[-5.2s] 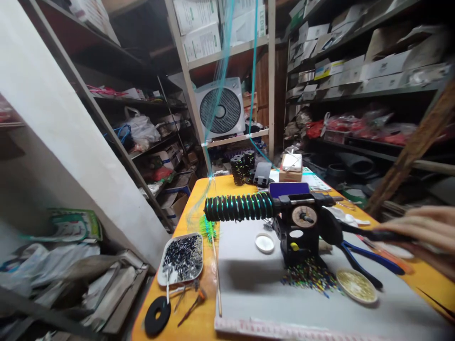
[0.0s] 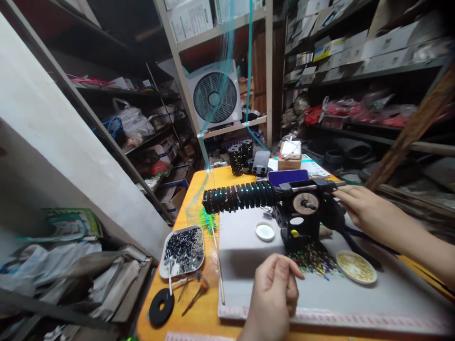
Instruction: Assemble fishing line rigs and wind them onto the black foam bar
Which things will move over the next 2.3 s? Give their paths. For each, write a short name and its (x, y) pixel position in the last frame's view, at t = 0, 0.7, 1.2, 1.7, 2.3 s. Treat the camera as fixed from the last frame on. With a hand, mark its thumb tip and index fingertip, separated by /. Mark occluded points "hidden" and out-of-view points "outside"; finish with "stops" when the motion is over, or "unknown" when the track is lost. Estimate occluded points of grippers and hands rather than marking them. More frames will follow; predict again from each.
left hand: (283, 252)/(292, 276) (277, 216)/(281, 235) (279, 254)/(288, 276) (212, 287)/(216, 284) (226, 208)/(238, 216)

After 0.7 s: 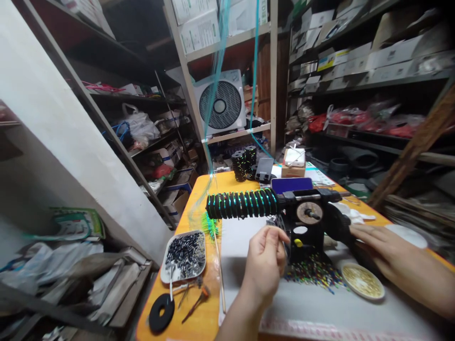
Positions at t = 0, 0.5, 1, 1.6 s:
left hand: (280, 225)/(284, 244) (281, 263)/(291, 288) (215, 294)/(218, 291) (229, 215)/(241, 223)

